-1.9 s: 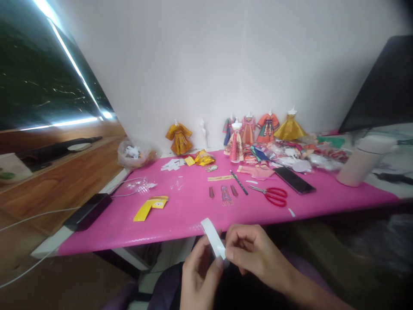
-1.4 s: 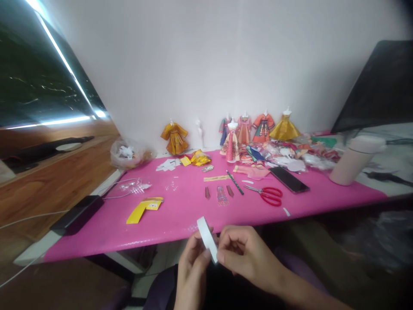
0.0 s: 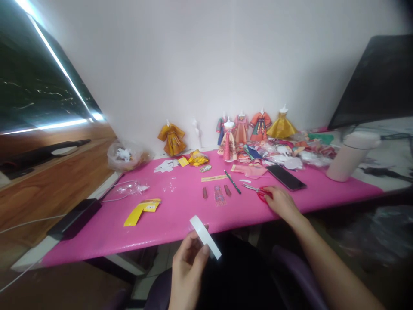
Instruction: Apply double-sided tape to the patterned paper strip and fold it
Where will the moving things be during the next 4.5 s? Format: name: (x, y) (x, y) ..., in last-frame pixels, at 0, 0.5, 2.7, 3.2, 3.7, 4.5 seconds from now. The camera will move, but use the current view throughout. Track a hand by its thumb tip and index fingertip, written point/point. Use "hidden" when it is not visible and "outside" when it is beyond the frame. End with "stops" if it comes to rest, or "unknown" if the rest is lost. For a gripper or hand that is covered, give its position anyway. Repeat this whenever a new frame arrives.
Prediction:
white double-sided tape roll: (206, 238) (201, 238) (184, 239) stops
red-handled scissors: (261, 193) (261, 191) hidden (208, 295) (208, 294) (212, 290)
left hand: (208, 242)/(208, 232) (204, 242)/(204, 232) (188, 248)/(187, 236) (189, 248)/(185, 233) stops

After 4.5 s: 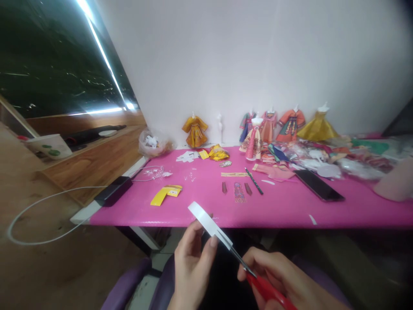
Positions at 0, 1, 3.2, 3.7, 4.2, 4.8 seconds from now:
white double-sided tape roll: (209, 226) (204, 225) (208, 227) (206, 226) (197, 228) (239, 230)
red-handled scissors: (254, 277) (257, 280) (259, 281) (258, 273) (258, 266) (265, 242)
left hand: (214, 233)/(211, 219) (209, 234)/(204, 221) (213, 235)/(213, 221) (212, 236)/(214, 225) (206, 238)/(204, 227) (229, 232)/(237, 236)

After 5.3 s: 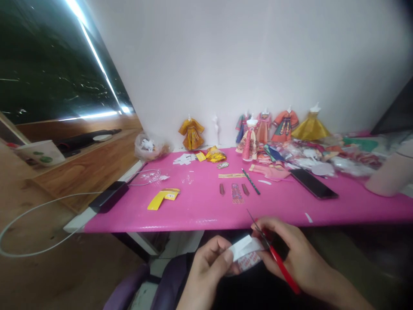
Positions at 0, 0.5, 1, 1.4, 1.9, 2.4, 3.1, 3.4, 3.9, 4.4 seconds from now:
white double-sided tape roll: (245, 254) (212, 232) (215, 233) (216, 232) (216, 232) (216, 231) (217, 231) (217, 231) (214, 228) (199, 189)
red-handled scissors: (271, 248) (269, 256) (265, 261) (265, 261) (264, 260) (265, 261) (263, 258) (264, 258) (268, 256) (267, 248)
left hand: (230, 245)/(231, 264) (211, 238)/(210, 251) (216, 237)/(213, 251) (217, 238)/(214, 251) (218, 237)/(215, 250) (218, 238)/(216, 248) (221, 236)/(217, 246) (221, 236)/(218, 245) (212, 233)/(212, 244) (207, 191)/(203, 188)
right hand: (261, 247)/(255, 230) (264, 272)/(263, 259) (262, 274)/(250, 252) (259, 275)/(248, 250) (260, 274)/(249, 250) (256, 280)/(247, 250) (255, 282)/(245, 246) (256, 281)/(246, 245) (267, 266)/(252, 243) (267, 257)/(252, 237)

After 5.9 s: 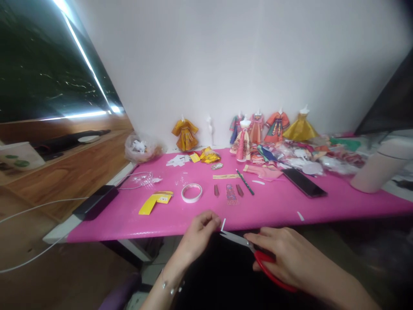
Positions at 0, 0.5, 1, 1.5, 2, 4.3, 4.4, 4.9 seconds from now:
red-handled scissors: (257, 251) (258, 252) (275, 213) (281, 193) (278, 191) (273, 188) stops
small white tape piece: (223, 225) (226, 222) (216, 206) (214, 203) (222, 203) (234, 205) (234, 201) (240, 191)
left hand: (221, 217)/(218, 228) (223, 224)/(219, 230) (215, 205)/(215, 212) (214, 206)/(213, 210) (221, 206)/(221, 212) (233, 213)/(235, 213) (233, 221)/(235, 214) (227, 219)/(233, 213)
right hand: (257, 264)/(242, 242) (256, 265)/(243, 244) (271, 220)/(273, 210) (280, 196)/(280, 190) (280, 194)/(275, 191) (235, 197)/(236, 198) (235, 199)/(238, 200) (242, 188)/(245, 193)

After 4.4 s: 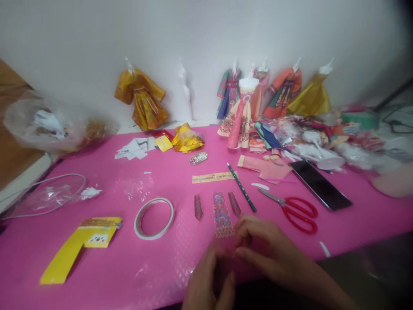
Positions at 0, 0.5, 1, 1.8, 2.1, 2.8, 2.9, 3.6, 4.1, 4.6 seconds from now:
small white tape piece: (232, 257) (241, 227) (228, 223) (225, 229) stops
left hand: (228, 277)/(231, 263) (218, 273)/(227, 264) (246, 276)/(240, 256) (247, 278)/(238, 256) (244, 276)/(239, 255) (248, 278)/(240, 256) (249, 278)/(240, 257) (247, 278)/(239, 257) stops
right hand: (235, 251)/(241, 254) (245, 221)/(250, 232) (232, 217)/(235, 223) (233, 223)/(235, 228) (233, 222)/(235, 227) (230, 220)/(235, 228) stops

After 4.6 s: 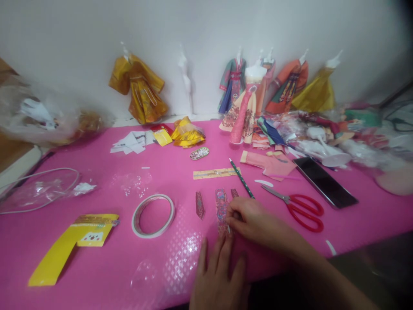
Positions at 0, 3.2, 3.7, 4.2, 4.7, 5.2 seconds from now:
right hand: (232, 217)/(239, 225) (232, 223)/(225, 218) (230, 214)/(226, 214) (236, 210)/(230, 214) (234, 214)/(229, 218) (230, 215)/(227, 218)

